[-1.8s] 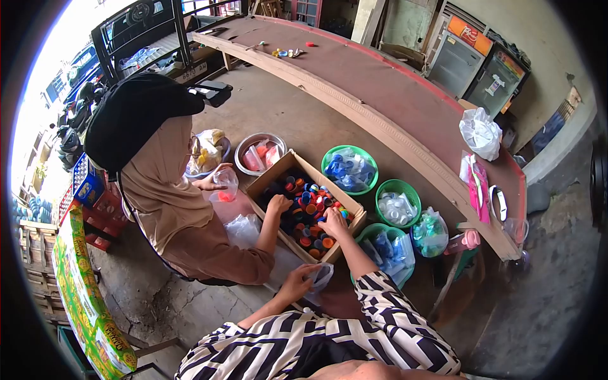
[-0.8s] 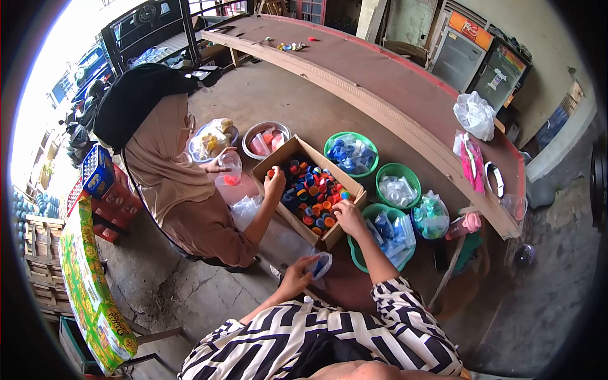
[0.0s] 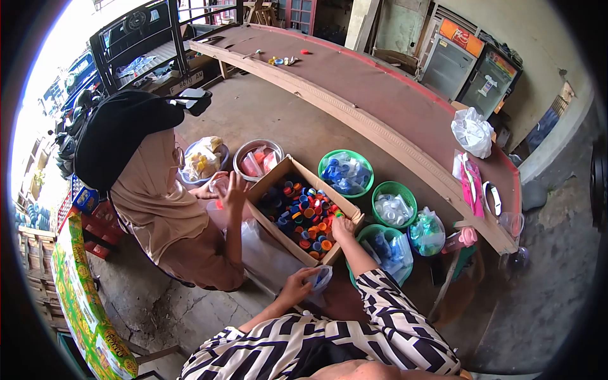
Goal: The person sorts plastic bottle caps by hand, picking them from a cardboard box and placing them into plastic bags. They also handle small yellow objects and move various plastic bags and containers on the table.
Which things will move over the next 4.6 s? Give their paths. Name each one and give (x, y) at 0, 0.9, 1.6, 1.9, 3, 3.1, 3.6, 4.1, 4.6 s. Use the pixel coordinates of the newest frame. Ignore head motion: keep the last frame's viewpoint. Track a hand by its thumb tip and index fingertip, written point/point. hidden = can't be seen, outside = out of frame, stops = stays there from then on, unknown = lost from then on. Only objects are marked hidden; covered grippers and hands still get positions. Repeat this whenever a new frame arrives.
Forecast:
clear plastic bag of blue caps: (320, 280) (324, 293) (316, 285) (316, 281) (323, 294) (323, 291) stops
right hand: (335, 220)/(336, 220) (333, 293)/(334, 286) (312, 240)/(310, 238) (313, 240)/(315, 236) (330, 283)/(327, 275) (336, 269)/(333, 263) (324, 236)/(323, 236) (321, 233)/(322, 234) (329, 244)/(327, 241)

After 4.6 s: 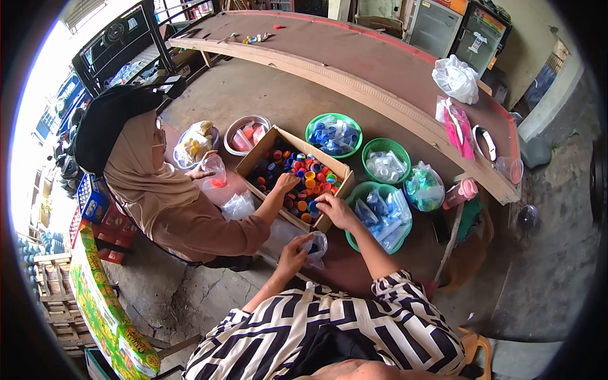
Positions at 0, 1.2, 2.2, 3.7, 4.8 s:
right hand: (318, 203)/(316, 201) (297, 184)/(297, 180) (309, 230)/(310, 219) (307, 190)/(301, 183) (309, 189)/(305, 186)

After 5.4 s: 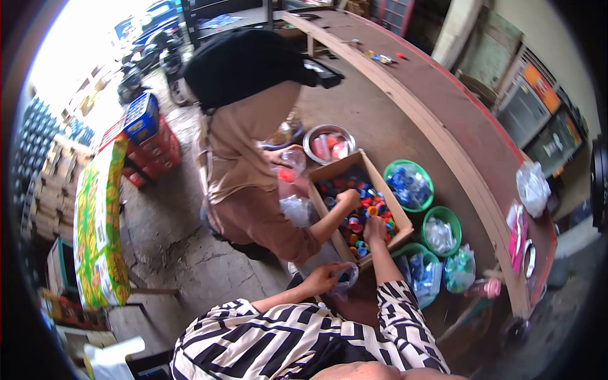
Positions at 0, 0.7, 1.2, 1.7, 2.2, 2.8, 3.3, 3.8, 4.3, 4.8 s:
clear plastic bag of blue caps: (345, 279) (345, 290) (347, 306) (352, 323) (362, 342) (360, 341) (360, 340) (373, 325) (370, 313) (352, 314)
left hand: (334, 278)/(349, 263) (336, 290)/(351, 275) (342, 296)/(354, 282) (350, 333)/(362, 289) (348, 352)/(355, 338) (364, 338)/(365, 329) (361, 336)/(365, 324) (365, 327)/(362, 316) (357, 314)/(354, 308) (340, 316)/(344, 313)
right hand: (369, 224)/(370, 221) (368, 247)/(374, 243) (346, 308)/(353, 297) (354, 325)/(359, 326) (372, 337)/(380, 334) (370, 339)/(375, 337) (362, 352)/(374, 327) (387, 345)/(411, 307) (378, 322)/(375, 317) (359, 322)/(362, 317)

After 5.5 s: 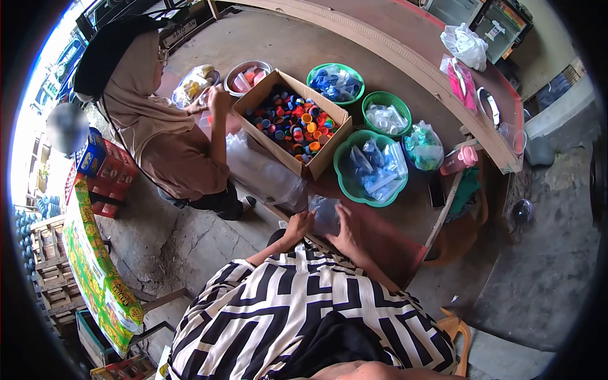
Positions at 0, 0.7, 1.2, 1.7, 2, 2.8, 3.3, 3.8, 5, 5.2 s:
clear plastic bag of blue caps: (324, 216) (325, 213) (324, 217) (322, 224) (321, 227) (326, 222) (344, 186) (361, 171) (356, 174) (355, 178)
left hand: (313, 210)/(308, 217) (312, 228)/(313, 217) (313, 222)/(310, 214) (314, 224)/(310, 221) (313, 219)/(308, 211) (320, 220)/(316, 216) (311, 187)/(319, 192) (300, 201)/(302, 201) (293, 196)/(290, 197) (293, 200)/(290, 200)
right hand: (328, 229)/(341, 204) (331, 227)/(329, 220) (331, 223)/(333, 219) (331, 224)/(334, 218) (327, 232)/(329, 222) (327, 227)/(331, 217) (346, 194)/(355, 183) (354, 180)/(363, 172) (342, 185)/(348, 168) (349, 188)/(356, 170)

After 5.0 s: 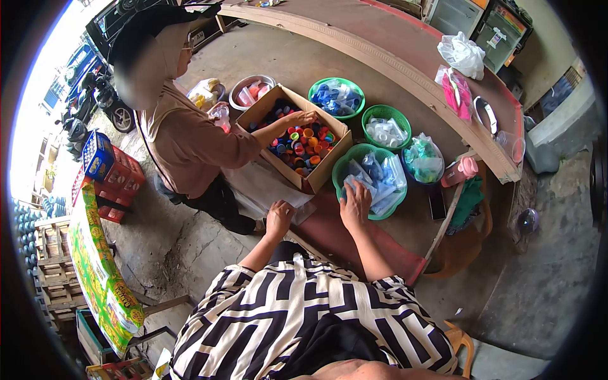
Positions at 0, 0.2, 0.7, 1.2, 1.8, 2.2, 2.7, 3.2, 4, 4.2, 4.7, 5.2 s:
long clear plastic bag: hidden hidden hidden hidden (283, 196) (310, 214) (347, 219) (336, 216) (329, 211) (317, 213) (317, 220) (295, 205)
left hand: (293, 208)/(290, 208) (293, 211)/(290, 211) (301, 219)/(299, 208) (289, 218)/(290, 207) (290, 205)/(289, 202) (312, 222)/(311, 207) (306, 222)/(304, 220) (328, 219)/(318, 220) (314, 209)/(316, 213) (307, 210)/(310, 213) (300, 211)/(308, 209) (283, 206)/(276, 189)
right hand: (340, 197)/(346, 181) (348, 201)/(355, 182) (349, 194)/(359, 182) (349, 191)/(359, 179) (324, 211)/(326, 195) (324, 210)/(323, 206) (396, 193)/(396, 197) (317, 232)/(329, 221) (332, 228)/(336, 220) (330, 228)/(332, 222) (339, 208)/(336, 201) (296, 219)/(307, 199)

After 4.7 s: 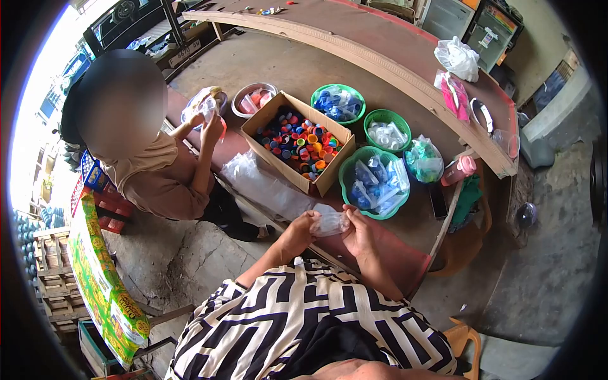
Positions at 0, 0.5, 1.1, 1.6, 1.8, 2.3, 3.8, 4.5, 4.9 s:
long clear plastic bag: (329, 221) (307, 208) (284, 191) (270, 163) (273, 158) (282, 155) (280, 160) stops
light blue bottle cap: hidden hidden hidden hidden hidden (304, 146) (276, 165) stops
light blue bottle cap: hidden hidden hidden hidden hidden hidden hidden (302, 144) (286, 158)
left hand: (313, 214)/(320, 212) (295, 209)/(287, 193) (269, 175)/(285, 163) (264, 158)/(272, 146) (267, 153)/(271, 144) (277, 148)/(286, 136) (275, 152)/(290, 141) stops
right hand: (350, 209)/(346, 203) (309, 221)/(318, 202) (288, 177)/(289, 176) (316, 166)/(312, 164) (315, 167)/(315, 165) (304, 150)/(309, 142) (301, 150)/(306, 144) (306, 144)/(307, 143) (312, 151)/(309, 148)

